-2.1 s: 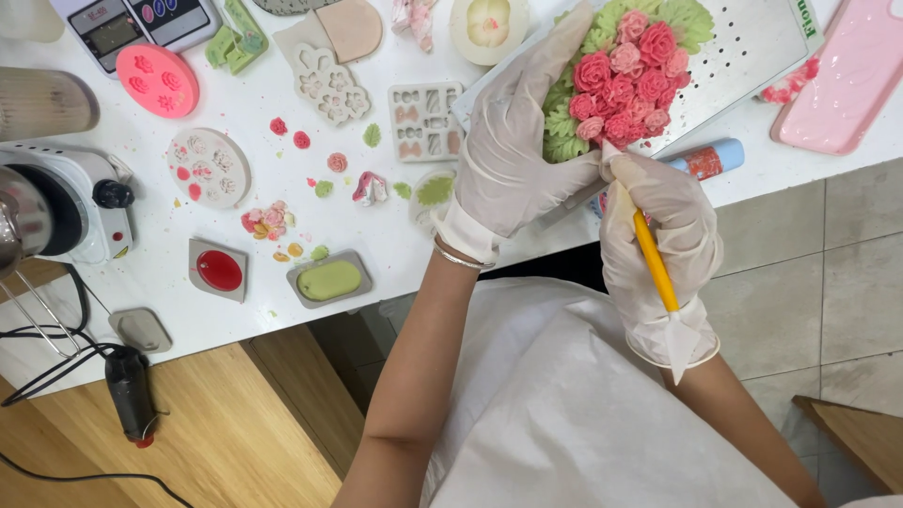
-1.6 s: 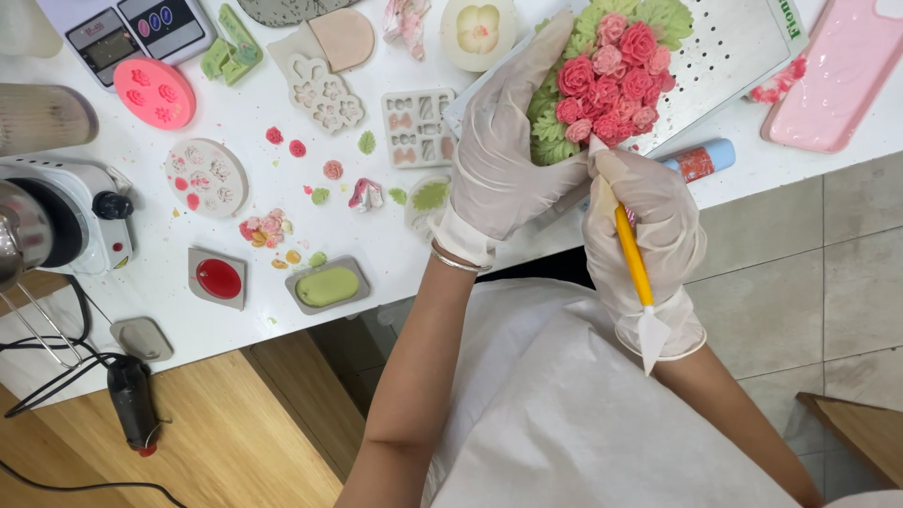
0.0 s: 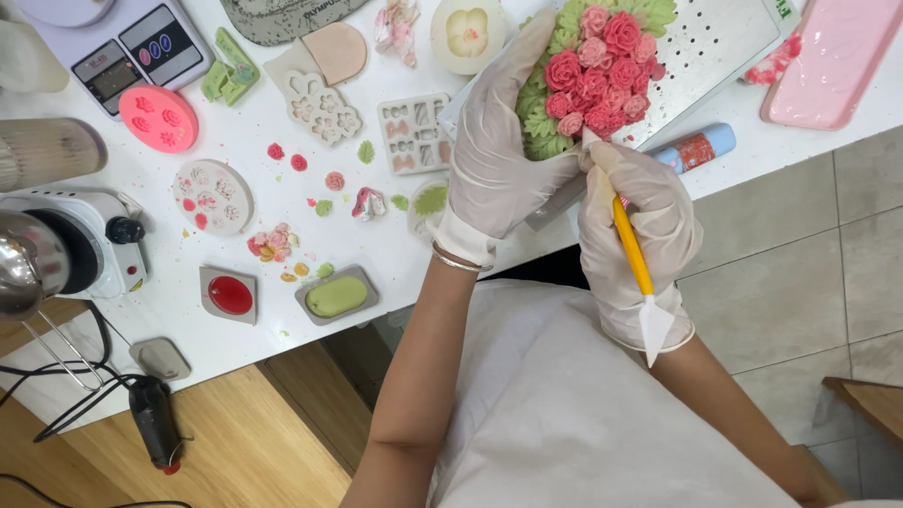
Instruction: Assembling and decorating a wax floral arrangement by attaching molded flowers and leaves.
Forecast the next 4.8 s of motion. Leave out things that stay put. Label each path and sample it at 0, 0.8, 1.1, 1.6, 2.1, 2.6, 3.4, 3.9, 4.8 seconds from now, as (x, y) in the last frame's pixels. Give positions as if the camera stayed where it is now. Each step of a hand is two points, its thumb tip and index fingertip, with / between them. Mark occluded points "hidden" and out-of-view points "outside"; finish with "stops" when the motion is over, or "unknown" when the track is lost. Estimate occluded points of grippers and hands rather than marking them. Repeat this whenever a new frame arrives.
pink wax rose arrangement with green leaves: (598, 73) (599, 71) (596, 74) (597, 75) (601, 75) (598, 73) (603, 69) (612, 61) (614, 60)
yellow-handled sculpting tool: (632, 247) (646, 244) (662, 231) (632, 242) (649, 249) (663, 241) (685, 251) (648, 233) (639, 236)
small green wax leaf: (543, 135) (546, 133) (544, 136) (545, 136) (546, 135) (545, 134) (551, 136) (562, 138) (564, 142)
left hand: (593, 139)/(542, 33) (594, 144)/(540, 27) (592, 141)/(539, 26) (593, 137)/(537, 35) (596, 141)/(538, 34) (597, 141)/(540, 30) (551, 111)/(487, 1) (607, 87)/(582, 9) (607, 92)/(581, 14)
right hand: (595, 163)/(599, 155) (603, 162)/(610, 159) (608, 155)/(615, 160) (593, 161)/(602, 162) (607, 171)/(615, 165) (617, 170)/(629, 171) (636, 180)/(645, 181) (611, 156)/(620, 156) (598, 158)/(612, 155)

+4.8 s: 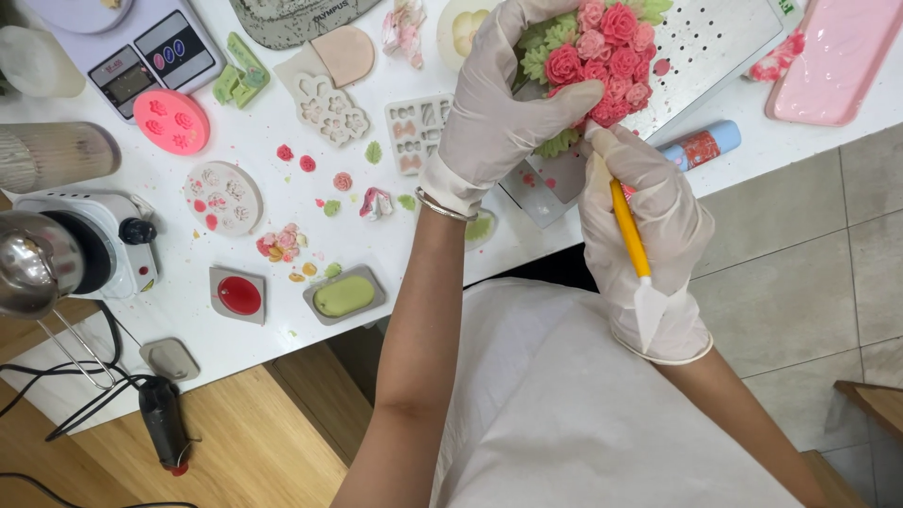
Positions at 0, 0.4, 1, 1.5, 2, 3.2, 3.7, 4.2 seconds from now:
pink wax rose arrangement with green leaves: (601, 61) (598, 62) (588, 73) (587, 74) (560, 78) stops
yellow-handled sculpting tool: (629, 230) (627, 235) (644, 234) (636, 224) (709, 272) (772, 183) (664, 39) (684, 23)
large green wax leaf: hidden hidden (488, 99) (488, 99) (488, 99) (421, 254) (403, 266) (404, 278)
small green wax leaf: (556, 141) (553, 142) (541, 138) (536, 143) (518, 139) stops
left hand: (596, 92)/(569, 18) (590, 88)/(567, 15) (446, 28)/(495, 5) (566, 81)/(551, 13) (490, 46)/(500, 8) (391, 215)/(406, 167) (404, 288)/(399, 249) (420, 299)/(416, 275)
right hand: (588, 155)/(601, 152) (592, 156)/(600, 150) (600, 166)/(603, 162) (583, 159)/(590, 162) (657, 184)/(671, 180) (694, 124)/(721, 120) (682, 21)/(650, 4) outside

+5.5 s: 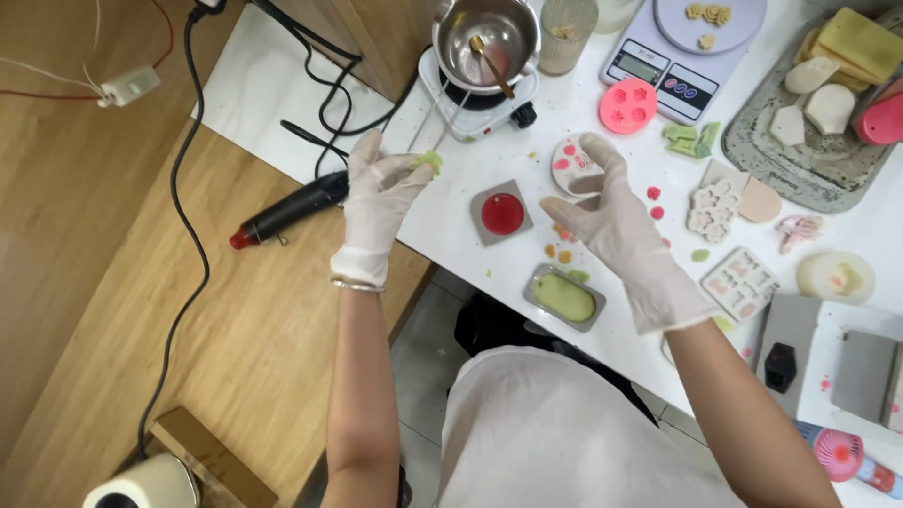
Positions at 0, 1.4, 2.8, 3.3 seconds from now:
large green wax leaf: (427, 162) (477, 131) (762, 230) (764, 244)
long gold spoon: (492, 66) (542, 78) outside outside
steel melting pot with wire handle: (487, 42) (486, 44) (558, 63) (558, 63)
left hand: (427, 171)/(418, 157) (480, 142)/(475, 139) (757, 210)/(761, 206) (754, 226)/(747, 219)
right hand: (546, 208)/(586, 143) (597, 66)/(573, 79) outside/(895, 303) outside/(902, 316)

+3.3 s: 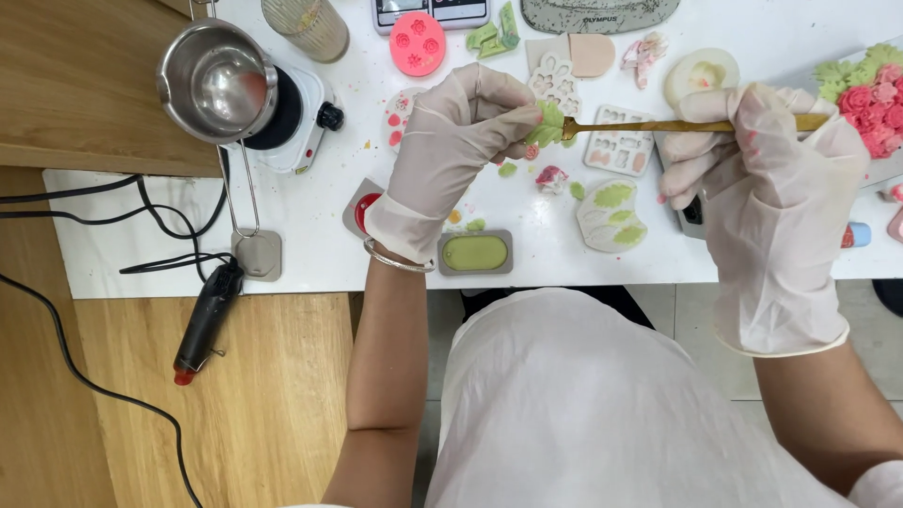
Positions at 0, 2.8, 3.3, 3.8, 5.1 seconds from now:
large green wax leaf: (545, 124) (770, 92) (768, 92) (592, 224) (861, 83)
long gold spoon: (677, 126) hidden hidden outside hidden
left hand: (527, 111)/(523, 103) (744, 87)/(760, 90) (736, 85)/(753, 81) (556, 228)/(567, 213) (817, 88)/(824, 90)

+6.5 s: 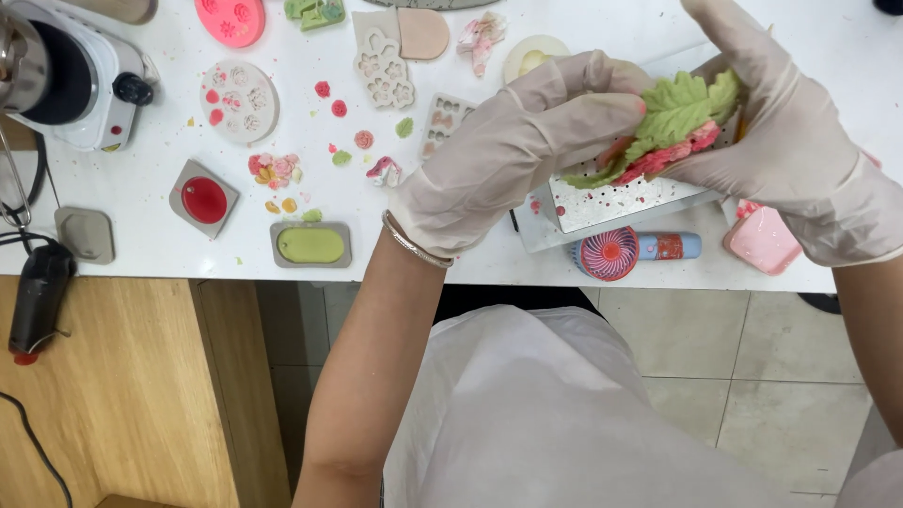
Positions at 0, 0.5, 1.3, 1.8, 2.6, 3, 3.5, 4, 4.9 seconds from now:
pink wax rose arrangement with green leaves: (669, 145) (720, 121) (649, 92) (633, 80) (613, 85) (600, 148) (567, 211) (568, 172) (352, 330)
large green wax leaf: (677, 107) (631, 75) (621, 62) (618, 30) (581, 29) (601, 97) hidden hidden hidden
small green wax leaf: (588, 178) (606, 143) (711, 128) (686, 138) (643, 170) (676, 175) (676, 175) (686, 172) (354, 263)
left hand: (625, 107)/(640, 118) (570, 73)/(598, 62) (563, 87)/(603, 64) (566, 67)/(591, 36) (533, 60)/(567, 27) (541, 114)/(565, 105) (546, 209)/(568, 156) (538, 186)/(510, 97) (391, 345)/(349, 287)
right hand: (664, 177)/(689, 2) (654, 166)/outside (798, 46)/(742, 43) (734, 134)/(713, 100) (641, 164)/(643, 153) (747, 125)/(750, 109) (600, 164)/(585, 93) (683, 158)/(702, 137) (459, 359)/(467, 170)

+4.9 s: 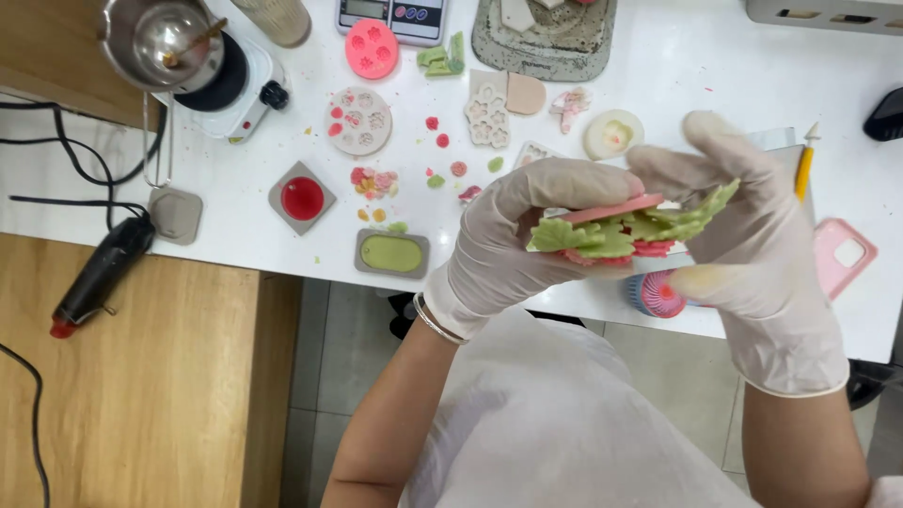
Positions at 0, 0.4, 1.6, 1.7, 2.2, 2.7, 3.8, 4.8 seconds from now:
pink wax rose arrangement with green leaves: (621, 230) (344, 216) (158, 253) (203, 247) (239, 241) (227, 232) stops
small green wax leaf: (609, 188) (458, 176) hidden hidden hidden hidden hidden hidden
long gold spoon: (195, 42) (195, 42) (211, 42) (212, 37) (165, 49) outside outside outside
steel melting pot with wire handle: (162, 40) (162, 40) (162, 40) (162, 40) (162, 40) (162, 40) outside outside
left hand: (609, 269)/(598, 208) (329, 257)/(315, 190) (177, 260)/(164, 225) (223, 255)/(215, 231) (272, 254)/(226, 231) (243, 265)/(191, 236) (142, 31)/(152, 54) (157, 9)/(160, 10)
right hand: (695, 269)/(709, 132) (386, 241)/(404, 177) outside (213, 8)/(249, 8) (126, 22)/(139, 17) outside outside outside

